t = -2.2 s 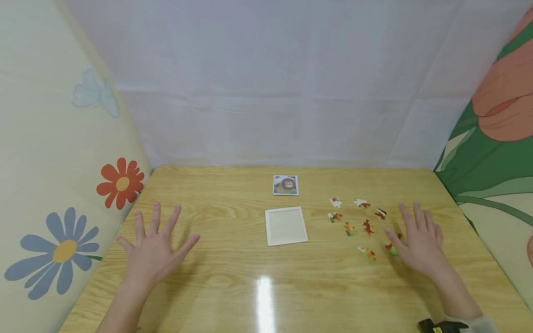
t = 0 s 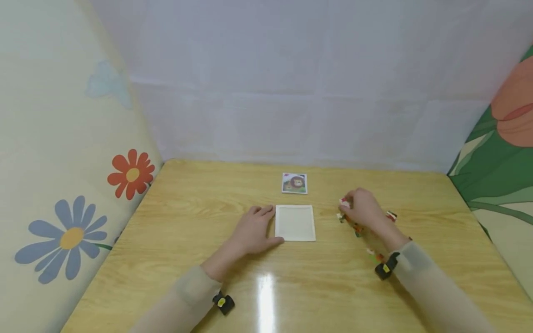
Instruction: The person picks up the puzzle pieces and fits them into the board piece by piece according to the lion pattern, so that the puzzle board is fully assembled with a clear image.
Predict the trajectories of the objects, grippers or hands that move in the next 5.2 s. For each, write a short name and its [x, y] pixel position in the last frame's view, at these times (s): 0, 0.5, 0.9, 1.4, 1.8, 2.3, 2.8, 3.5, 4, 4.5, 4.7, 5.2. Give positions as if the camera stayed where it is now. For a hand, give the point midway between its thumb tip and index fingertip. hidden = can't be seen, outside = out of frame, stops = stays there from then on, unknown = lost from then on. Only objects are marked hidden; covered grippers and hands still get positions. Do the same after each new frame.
white puzzle piece with pink mark: [344, 203] [343, 202] [344, 204] [344, 205] [344, 204] [333, 197] [311, 206] [293, 215] [285, 214] stops
right hand: [324, 202] [324, 201] [329, 202] [328, 205] [327, 204] [316, 198] [294, 205] [277, 213] [270, 212] stops

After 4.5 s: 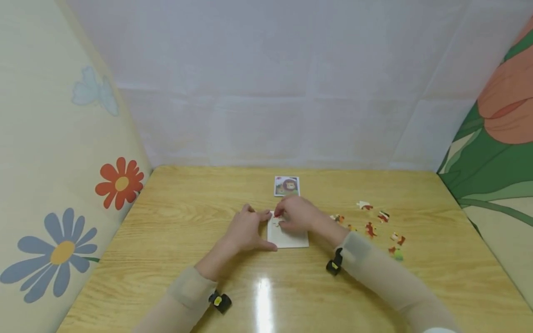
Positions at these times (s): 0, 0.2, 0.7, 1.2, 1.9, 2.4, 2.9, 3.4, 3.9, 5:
white puzzle piece with brown patch: [365, 205] [365, 205] [365, 205] [365, 205] [365, 205] [364, 204] [364, 207] [337, 198] [305, 205] [287, 218]
right hand: [262, 218] [262, 218] [262, 218] [282, 200] [336, 192] [343, 205] [343, 208] [317, 199] [286, 206] [270, 218]

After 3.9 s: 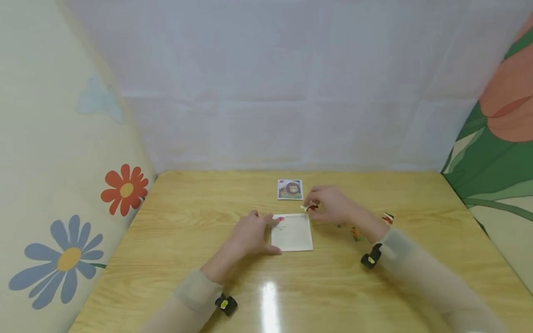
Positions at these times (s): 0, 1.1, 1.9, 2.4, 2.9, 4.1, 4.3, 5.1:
white puzzle piece with brown patch: [309, 207] [291, 221] stops
right hand: [290, 209] [274, 221] [272, 222] [272, 222] [286, 207] [355, 202] [363, 212] [360, 212]

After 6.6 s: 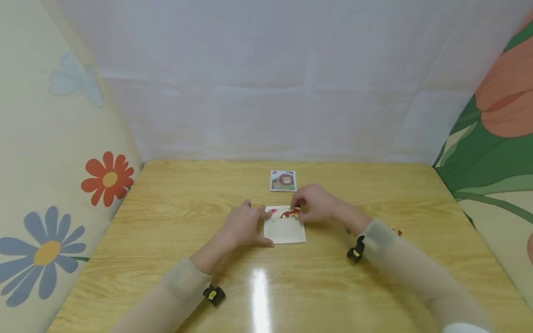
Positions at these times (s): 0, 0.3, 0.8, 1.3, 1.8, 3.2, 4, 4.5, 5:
right hand: [279, 211] [278, 213] [277, 214] [276, 214] [277, 213] [316, 195] [316, 212] [315, 211] [313, 205]

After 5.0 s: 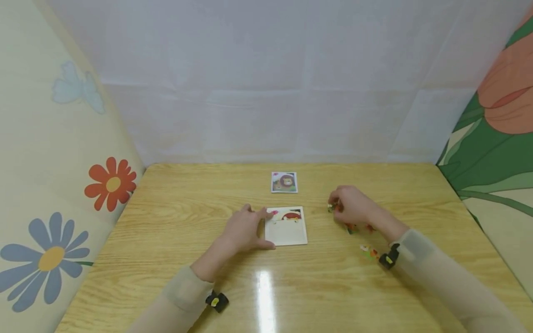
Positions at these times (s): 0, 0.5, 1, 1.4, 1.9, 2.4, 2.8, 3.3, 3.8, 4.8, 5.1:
green, white and orange puzzle piece: [332, 207] [314, 205] [300, 215] [283, 224] [275, 226] stops
right hand: [315, 206] [297, 206] [282, 214] [268, 221] [260, 224] [259, 225] [259, 226] [272, 212] [312, 192] [340, 200] [344, 204]

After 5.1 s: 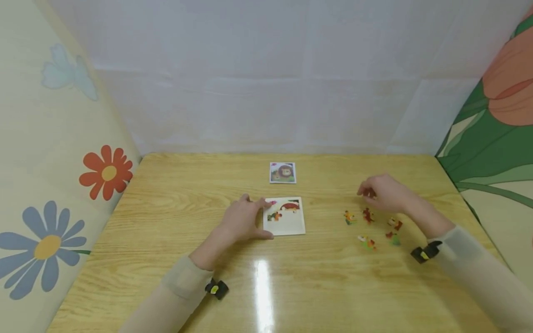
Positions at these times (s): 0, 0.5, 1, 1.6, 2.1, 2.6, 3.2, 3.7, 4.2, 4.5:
red-brown and orange puzzle piece: [367, 216] [367, 215] [367, 215] [368, 215] [364, 206] [333, 201] [301, 209] [286, 214] stops
right hand: [342, 196] [346, 206] [348, 214] [349, 215] [346, 204] [317, 200] [285, 208] [274, 212] [270, 215] [270, 215]

